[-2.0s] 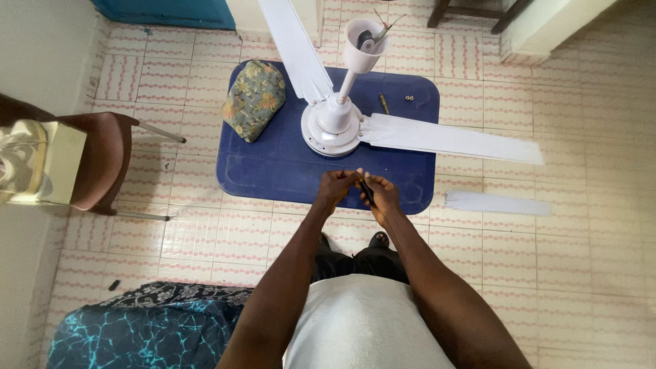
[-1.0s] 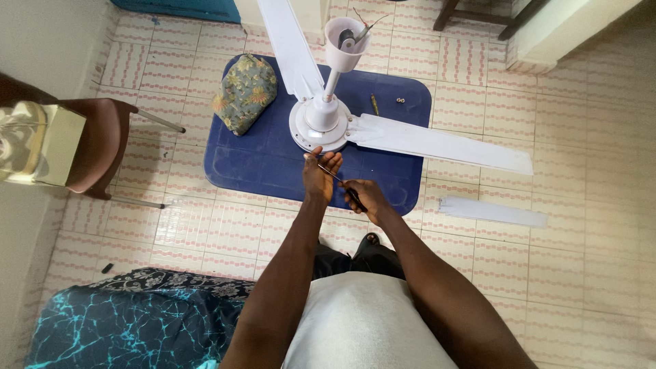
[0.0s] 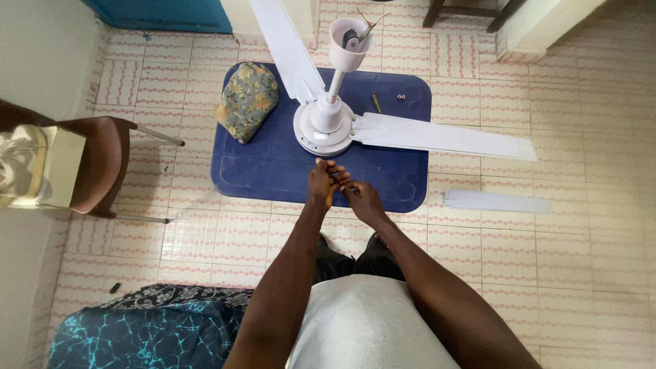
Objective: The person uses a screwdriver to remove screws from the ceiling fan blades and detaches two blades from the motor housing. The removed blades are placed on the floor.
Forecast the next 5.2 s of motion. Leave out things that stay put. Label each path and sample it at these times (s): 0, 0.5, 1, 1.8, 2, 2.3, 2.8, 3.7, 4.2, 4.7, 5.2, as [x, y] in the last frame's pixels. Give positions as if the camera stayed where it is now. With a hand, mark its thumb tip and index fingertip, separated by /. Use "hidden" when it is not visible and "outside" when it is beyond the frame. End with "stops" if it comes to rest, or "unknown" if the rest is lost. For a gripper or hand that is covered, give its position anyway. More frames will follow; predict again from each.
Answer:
white ceiling fan: [325, 125] [325, 125] [325, 125] [325, 125] [325, 125] [325, 125] [325, 125] [330, 127] [328, 128] [331, 131] [334, 138]
black and yellow screwdriver: [346, 188] [345, 189] [347, 197] [365, 185] [364, 181] [362, 171] [367, 161] [366, 145] [364, 144] [369, 149] [363, 141]
left hand: [319, 159]/[332, 165] [323, 158]/[336, 164] [326, 165]/[340, 172] [349, 159]/[356, 167] [350, 157]/[359, 164] [344, 156]/[357, 161] [341, 153]/[346, 160] [319, 146]/[316, 116] [323, 151]/[315, 119] [322, 148]/[312, 126] [360, 147]/[358, 150]
right hand: [341, 187]/[342, 192] [344, 181]/[340, 192] [346, 183]/[345, 198] [360, 172]/[366, 184] [363, 170]/[362, 180] [362, 175]/[354, 167] [362, 162]/[360, 153] [367, 148]/[365, 143] [366, 148]/[363, 144] [370, 141]/[371, 149] [362, 135]/[371, 139]

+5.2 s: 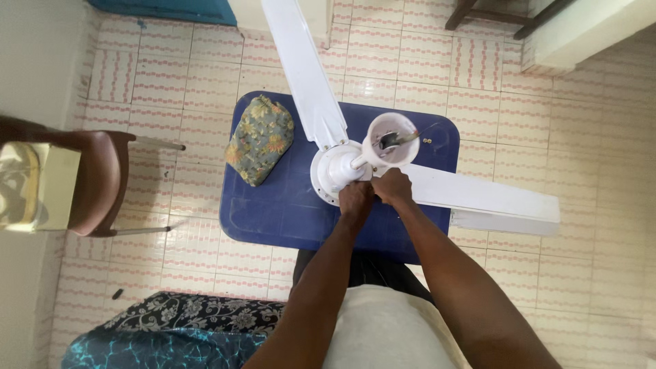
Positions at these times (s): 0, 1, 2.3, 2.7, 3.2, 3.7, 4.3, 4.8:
right hand: [375, 180]/[384, 182] [377, 182]/[374, 173] [369, 177]/[375, 178] [368, 184]/[373, 183] [374, 179]/[378, 176] [369, 178]/[378, 177] [368, 185]/[380, 167] [370, 186]/[379, 169]

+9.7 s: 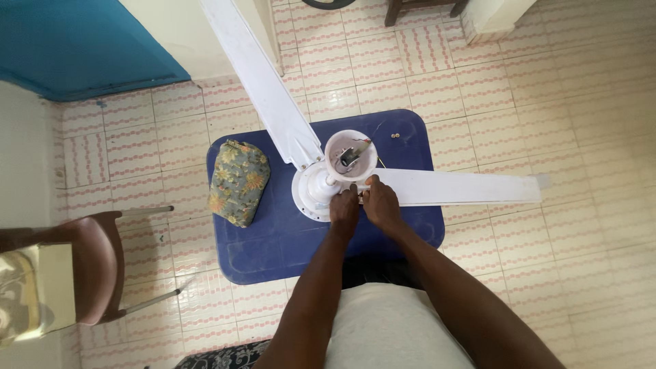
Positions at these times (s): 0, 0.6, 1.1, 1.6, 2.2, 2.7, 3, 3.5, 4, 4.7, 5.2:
right hand: [364, 192]/[370, 182] [364, 189]/[370, 176] [357, 187]/[365, 184] [357, 193]/[364, 176] [356, 192]/[367, 168] [355, 189]/[365, 178] [356, 194]/[363, 178] [355, 195]/[360, 176] [357, 190]/[366, 177] [359, 192]/[366, 177] [356, 191]/[361, 178]

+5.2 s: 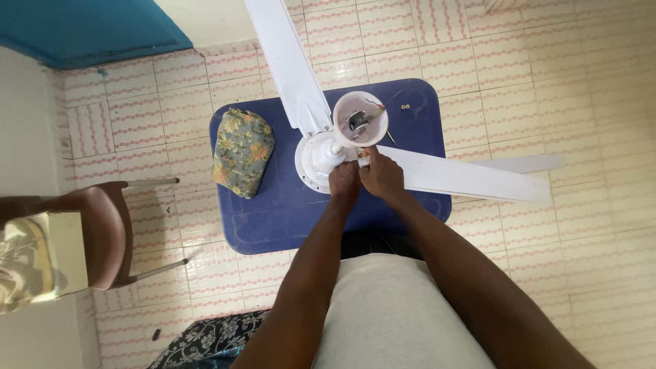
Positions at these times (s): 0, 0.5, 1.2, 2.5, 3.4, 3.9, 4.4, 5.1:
black and yellow screwdriver: [363, 169] [364, 172] [383, 177] [421, 134] [412, 110] [417, 169] [409, 189] [382, 182]
small metal screw: hidden hidden hidden [420, 130] [415, 96] [412, 119] stops
left hand: [357, 167]/[356, 168] [360, 175]/[356, 173] [354, 175]/[347, 173] [406, 140]/[405, 142] [384, 164]/[376, 179] [345, 142]/[332, 139] [348, 155]/[345, 146] [346, 140]/[341, 133]
right hand: [362, 168]/[367, 155] [366, 169]/[370, 163] [388, 178]/[381, 178] [411, 138]/[415, 150] [403, 112]/[412, 125] [413, 170]/[419, 167] [403, 192]/[409, 191] [381, 188]/[377, 175]

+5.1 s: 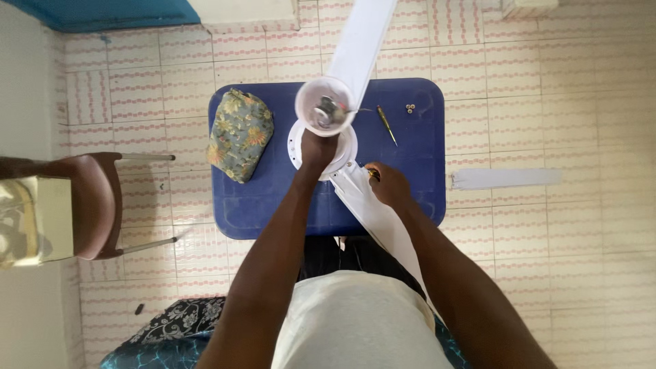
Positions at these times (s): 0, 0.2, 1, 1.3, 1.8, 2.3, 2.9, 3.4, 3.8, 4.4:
white ceiling fan: [322, 146] [321, 148] [333, 152] [329, 153] [331, 153] [333, 154] [334, 153] [336, 153] [334, 148] [331, 142]
black and yellow screwdriver: [371, 173] [362, 173] [363, 170] [361, 173] [361, 171] [363, 172] [360, 169] [363, 164] stops
left hand: [340, 127]/[336, 120] [346, 142]/[329, 126] [345, 185]/[339, 187] [343, 184]/[334, 187] [345, 185]/[333, 186] [345, 185]/[334, 185] [345, 185]/[337, 184] [347, 183]/[335, 185] [346, 185]/[333, 193] [353, 164]/[357, 163]
right hand: [369, 179]/[367, 166] [362, 179]/[360, 170] [363, 175]/[360, 170] [362, 176]/[360, 170] [359, 171]/[357, 165] [355, 156]/[353, 150] [350, 161]/[350, 154] [346, 170]/[348, 163] [357, 164]/[361, 161] [365, 159]/[372, 156]

